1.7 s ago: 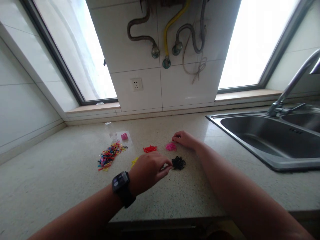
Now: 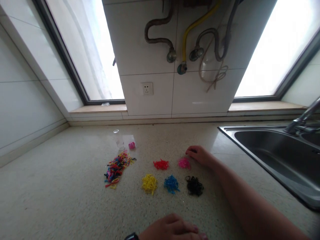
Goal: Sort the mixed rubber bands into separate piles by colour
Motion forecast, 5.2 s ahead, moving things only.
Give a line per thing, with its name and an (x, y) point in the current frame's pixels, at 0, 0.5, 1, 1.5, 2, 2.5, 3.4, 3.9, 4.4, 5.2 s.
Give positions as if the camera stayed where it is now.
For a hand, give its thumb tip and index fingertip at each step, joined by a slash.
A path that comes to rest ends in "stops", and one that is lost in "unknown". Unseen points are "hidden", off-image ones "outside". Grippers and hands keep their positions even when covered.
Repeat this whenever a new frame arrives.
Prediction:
pink rubber band: hidden hidden hidden hidden (130, 147) (184, 146) hidden hidden hidden hidden
left hand: outside outside outside outside outside outside outside/(205, 239) unknown
right hand: (187, 152)/(186, 155) (185, 150)/(184, 152) (130, 151)/(131, 151) (126, 150)/(127, 148) (131, 149)/(133, 148) (183, 147)/(183, 148) (190, 159)/(190, 161) (196, 142)/(197, 147) (199, 141)/(202, 147) (198, 141)/(205, 148)

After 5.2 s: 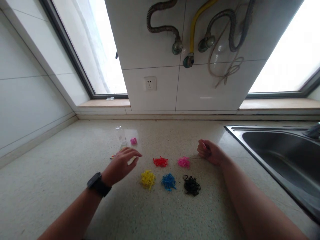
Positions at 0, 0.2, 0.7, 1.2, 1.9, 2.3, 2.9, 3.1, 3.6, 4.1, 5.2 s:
yellow rubber band: hidden hidden hidden hidden (135, 147) (148, 164) (151, 173) (150, 173) hidden hidden hidden
left hand: (138, 159)/(142, 158) (128, 152)/(131, 149) (131, 151)/(132, 151) (130, 151)/(130, 152) (135, 146)/(135, 147) (147, 165)/(147, 163) (149, 174)/(149, 173) (149, 172)/(150, 172) (146, 165)/(148, 165) (142, 160)/(147, 161) (143, 160)/(147, 164)
right hand: (200, 141)/(207, 149) (200, 141)/(206, 148) (199, 140)/(203, 147) (198, 140)/(200, 145) (198, 141)/(201, 146) (198, 141)/(199, 145) stops

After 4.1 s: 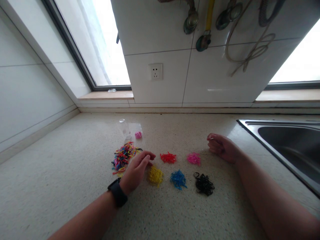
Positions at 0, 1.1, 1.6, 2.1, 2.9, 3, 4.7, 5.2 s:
black rubber band: (141, 149) (141, 149) (141, 149) (141, 149) (141, 149) (141, 149) (142, 146) (190, 146)
left hand: (149, 156)/(154, 157) (150, 156)/(154, 160) (155, 168)/(159, 171) outside outside outside outside outside
right hand: (211, 136)/(211, 139) (211, 136)/(210, 139) (210, 136)/(210, 139) (210, 136)/(210, 139) (174, 145)/(173, 145) (159, 148)/(158, 147) (144, 145)/(146, 145) (192, 148)/(193, 148)

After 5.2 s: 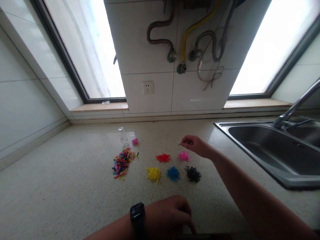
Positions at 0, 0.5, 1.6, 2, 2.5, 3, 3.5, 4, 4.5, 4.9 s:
black rubber band: (180, 144) (192, 158) hidden hidden hidden hidden hidden hidden hidden hidden
left hand: (180, 227)/(196, 235) (190, 234)/(195, 234) (187, 231)/(197, 238) (186, 231)/(197, 238) (183, 231)/(196, 239) (185, 232)/(196, 238) (182, 231)/(196, 239) (187, 234)/(197, 239) (177, 208)/(188, 212) (138, 153)/(135, 154)
right hand: (181, 145)/(182, 146) (194, 158)/(195, 159) (201, 167)/(189, 169) (201, 166)/(190, 169) (199, 167)/(189, 169) (197, 167)/(193, 170) (195, 163)/(191, 165) (193, 145)/(189, 146) (195, 141)/(193, 142) (195, 140)/(193, 141)

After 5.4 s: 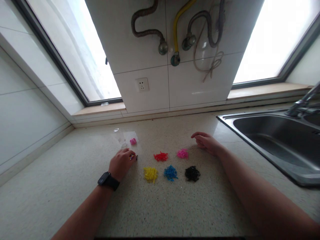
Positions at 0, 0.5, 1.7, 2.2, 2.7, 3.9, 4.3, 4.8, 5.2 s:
yellow rubber band: hidden hidden (120, 180) (120, 180) (120, 180) (119, 179) (127, 176) hidden hidden
left hand: (135, 155)/(135, 156) (137, 159)/(134, 163) (190, 210)/(195, 208) (193, 223)/(193, 219) unknown
right hand: (194, 137)/(193, 138) (195, 136)/(193, 137) (195, 136)/(193, 137) (195, 136)/(193, 137) (193, 137)/(192, 138) (119, 182)/(124, 177) (130, 175)/(131, 174) (156, 160)/(156, 160) (185, 145)/(184, 145)

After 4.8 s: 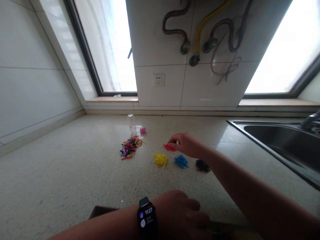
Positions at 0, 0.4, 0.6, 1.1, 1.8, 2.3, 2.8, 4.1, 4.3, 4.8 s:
blue rubber band: hidden hidden hidden hidden (129, 138) (139, 129) (182, 159) hidden hidden hidden
left hand: (204, 237)/(202, 231) (204, 233)/(199, 231) (204, 234)/(201, 231) (150, 142)/(153, 141) (132, 139)/(129, 140) (141, 130)/(139, 133) (182, 161)/(182, 162) (175, 185)/(168, 186) (181, 192)/(172, 194) (181, 193)/(173, 192)
right hand: (169, 145)/(169, 147) (197, 138)/(195, 140) (197, 138)/(195, 140) (197, 138)/(195, 140) (197, 138)/(195, 140) (196, 138)/(194, 141) (194, 140)/(193, 141) (195, 140)/(194, 142) (195, 140)/(194, 142) (170, 141)/(166, 140)

